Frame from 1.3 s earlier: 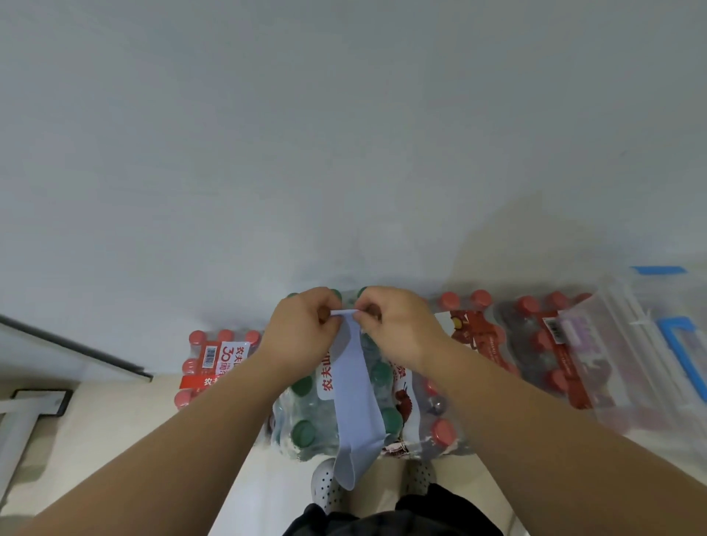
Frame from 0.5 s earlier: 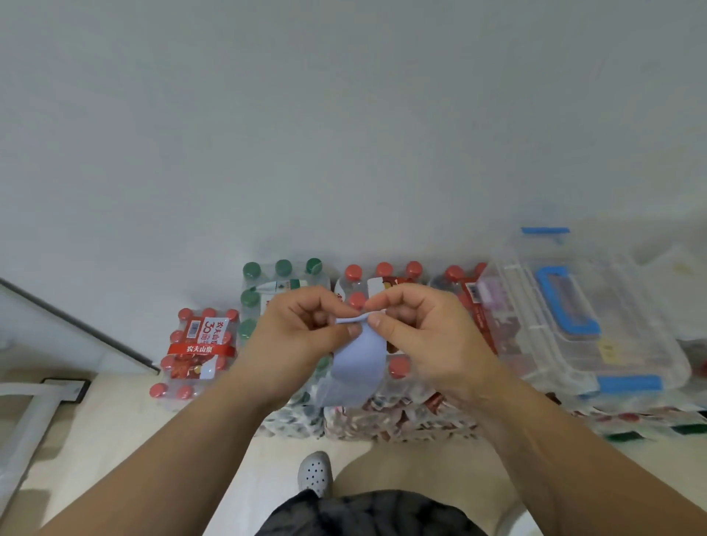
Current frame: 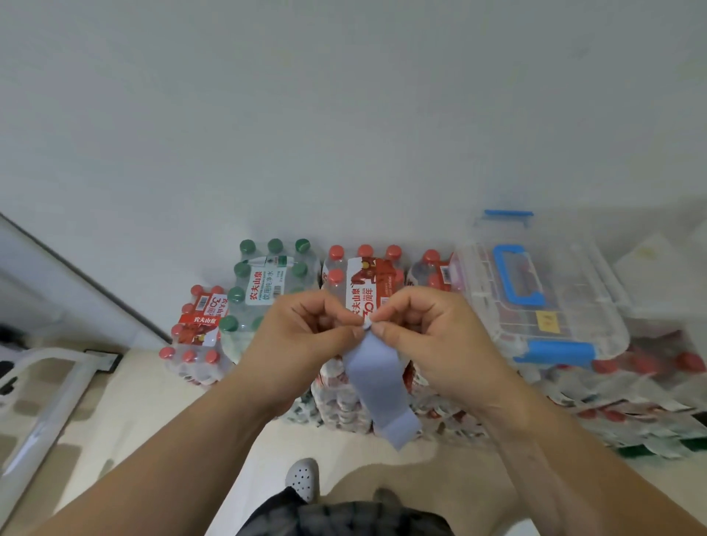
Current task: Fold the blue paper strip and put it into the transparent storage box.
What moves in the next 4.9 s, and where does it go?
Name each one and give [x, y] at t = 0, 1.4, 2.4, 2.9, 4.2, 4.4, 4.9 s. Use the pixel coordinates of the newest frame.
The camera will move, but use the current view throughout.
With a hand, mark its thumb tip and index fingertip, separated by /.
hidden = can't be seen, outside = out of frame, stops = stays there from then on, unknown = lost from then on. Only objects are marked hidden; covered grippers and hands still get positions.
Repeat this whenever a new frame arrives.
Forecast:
blue paper strip: [378, 376] [434, 395] [414, 379] [408, 357] [431, 337] [441, 331] [440, 339]
left hand: [359, 331]/[359, 329] [405, 342]/[417, 346] [400, 328]/[404, 324] [407, 311]/[412, 303] [419, 300]/[435, 287] [431, 292]/[440, 287] [434, 289]/[438, 271]
right hand: [375, 324]/[372, 321] [424, 342]/[420, 338] [413, 325]/[415, 321] [416, 312]/[420, 306] [444, 288]/[455, 292] [446, 292]/[453, 294] [443, 290]/[451, 280]

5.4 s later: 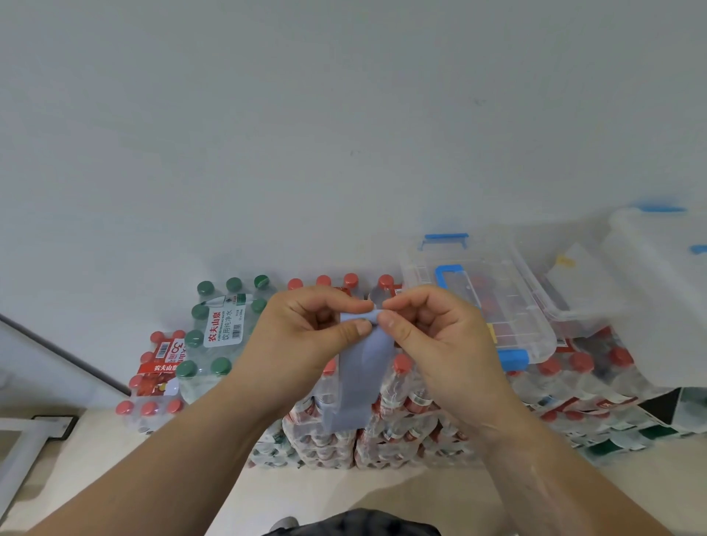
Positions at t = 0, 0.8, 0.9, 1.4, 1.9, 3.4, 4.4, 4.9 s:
blue paper strip: [361, 365] [391, 355] [384, 344] [406, 344] [397, 341] [431, 348] [438, 350] [428, 347]
left hand: [365, 323]/[372, 309] [366, 310]/[378, 295] [370, 305]/[384, 287] [380, 300]/[390, 284] [386, 299]/[398, 283] [413, 306]/[422, 294] [417, 305]/[426, 284] [402, 312]/[415, 290]
right hand: [381, 314]/[383, 309] [388, 304]/[387, 280] [391, 301]/[391, 273] [411, 285]/[415, 293] [420, 293]/[428, 299] [452, 309]/[455, 304] [446, 298]/[450, 299] [426, 298]/[441, 313]

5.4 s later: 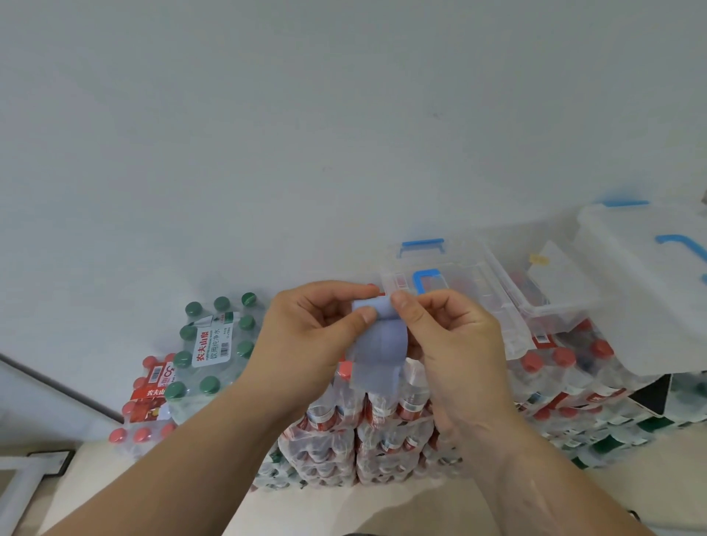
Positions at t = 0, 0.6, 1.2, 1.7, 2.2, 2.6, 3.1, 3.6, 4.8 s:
blue paper strip: [379, 345] [376, 351] [352, 333] [296, 340] [198, 328] [148, 313] [130, 303] [147, 296] [211, 279]
left hand: [369, 310]/[376, 293] [359, 311]/[368, 297] [344, 304]/[345, 291] [288, 314]/[287, 295] [192, 306]/[189, 293] [143, 292]/[149, 283] [136, 291]/[122, 281] [141, 283]/[151, 273] [207, 295]/[213, 248]
right hand: [397, 295]/[396, 307] [383, 310]/[392, 317] [360, 300]/[369, 309] [298, 299]/[312, 310] [201, 292]/[217, 305] [162, 295]/[162, 299] [146, 288]/[136, 299] [154, 281]/[152, 287] [213, 280]/[226, 264]

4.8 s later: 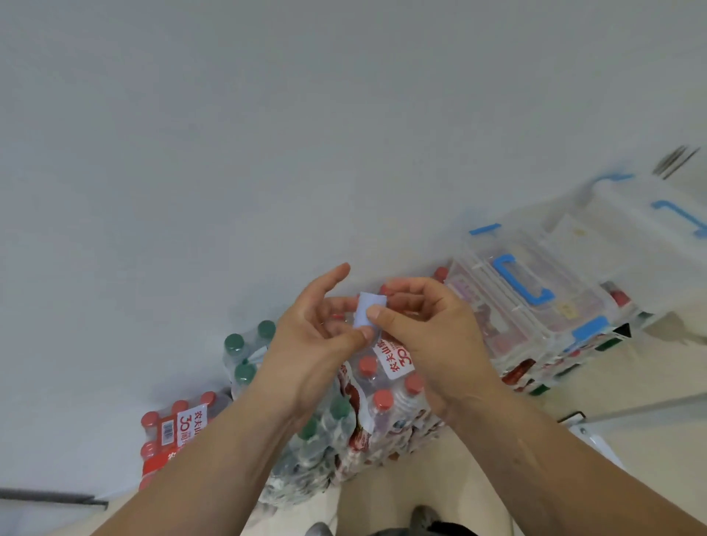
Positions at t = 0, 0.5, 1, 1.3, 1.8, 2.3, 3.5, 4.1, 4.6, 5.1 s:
blue paper strip: [368, 311] [584, 295] outside outside outside outside [652, 169] [623, 179] [628, 178] [623, 179]
left hand: [371, 330]/[354, 273] [602, 319]/[592, 274] outside outside outside outside [658, 166]/[666, 160] [620, 182]/[634, 165] [626, 180]/[640, 164] [621, 181]/[633, 165]
right hand: [371, 310]/[385, 290] [575, 298]/[597, 296] outside outside outside outside [669, 207]/[662, 198] [630, 196]/[625, 186] stops

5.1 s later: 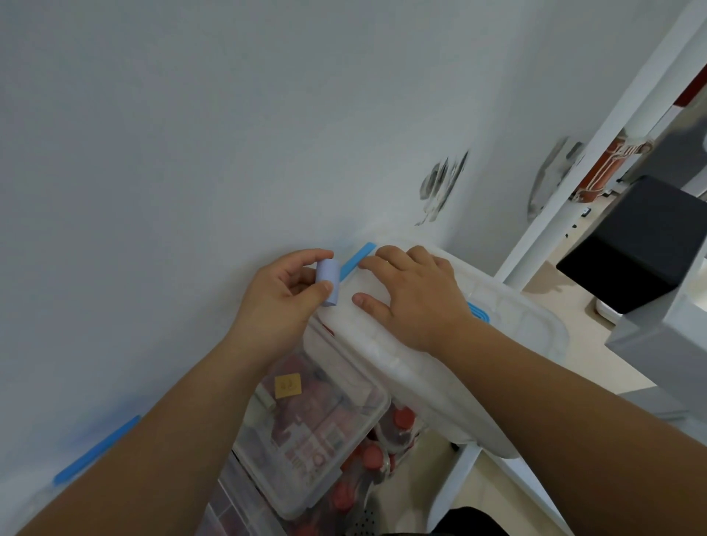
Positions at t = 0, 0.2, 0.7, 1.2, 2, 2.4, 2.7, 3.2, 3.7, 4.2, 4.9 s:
blue paper strip: [327, 281] [328, 281] [346, 278] [535, 378] [526, 399] [547, 389] [597, 384] [594, 465] outside [229, 528] [404, 303]
translucent box lid with blue handle: [436, 332] [436, 332] [436, 332] [436, 332] [433, 321] [448, 323] [469, 319] [425, 343] [250, 487] [238, 473] [238, 473]
left hand: [327, 283]/[335, 254] [329, 281]/[336, 253] [352, 269]/[358, 259] [487, 382]/[523, 417] [500, 464]/[497, 424] [520, 445]/[512, 408] [548, 441]/[548, 409] outside/[542, 473] [286, 513]/[305, 525] [244, 473]/[234, 477] [362, 311]/[342, 304]
right hand: [358, 291]/[364, 262] [355, 289]/[358, 255] [442, 304]/[448, 264] [557, 405]/[555, 410] [530, 407]/[529, 381] [515, 413]/[528, 377] [553, 404]/[556, 375] [576, 414]/[594, 356] [375, 476]/[377, 420] [328, 441]/[331, 430] [387, 291]/[400, 299]

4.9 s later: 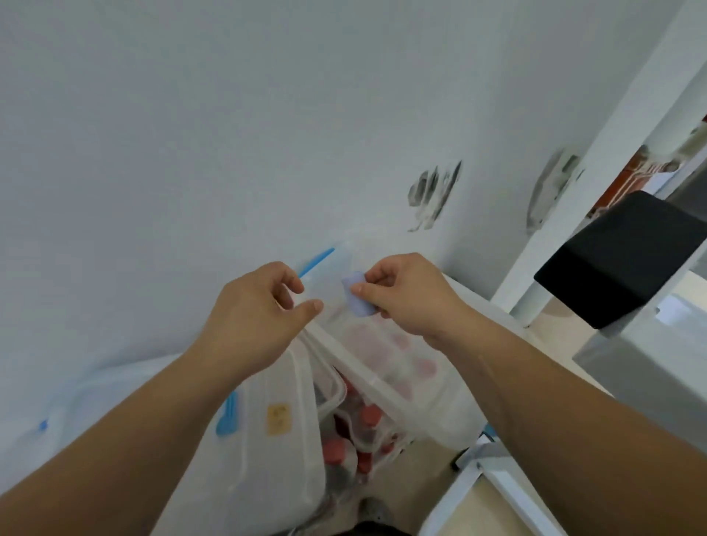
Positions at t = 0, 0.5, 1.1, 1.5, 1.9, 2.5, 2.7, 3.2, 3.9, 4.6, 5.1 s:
blue paper strip: [359, 295] [344, 320] [336, 325] [336, 323] [343, 325] hidden hidden hidden hidden hidden hidden
translucent box lid with blue handle: [193, 437] [193, 437] [193, 437] [193, 437] [193, 437] [188, 450] [188, 444] [232, 427] [406, 354] [397, 329] [402, 326]
left hand: [320, 300]/[302, 292] [323, 314]/[298, 276] [324, 314]/[306, 272] [322, 310]/[304, 269] [320, 310]/[299, 266] [124, 434]/[118, 367] [81, 484]/[80, 417] [120, 482]/[108, 405] [328, 416]/[339, 333] [345, 324]/[347, 296] [422, 411]/[424, 308]
right hand: [351, 285]/[364, 294] [330, 319]/[348, 328] [324, 321]/[340, 332] [331, 324]/[343, 333] [334, 287]/[349, 302] [253, 403]/[276, 376] [279, 424]/[291, 385] [370, 429]/[356, 392] [512, 432]/[523, 401] [469, 403]/[494, 390] [476, 413]/[511, 401]

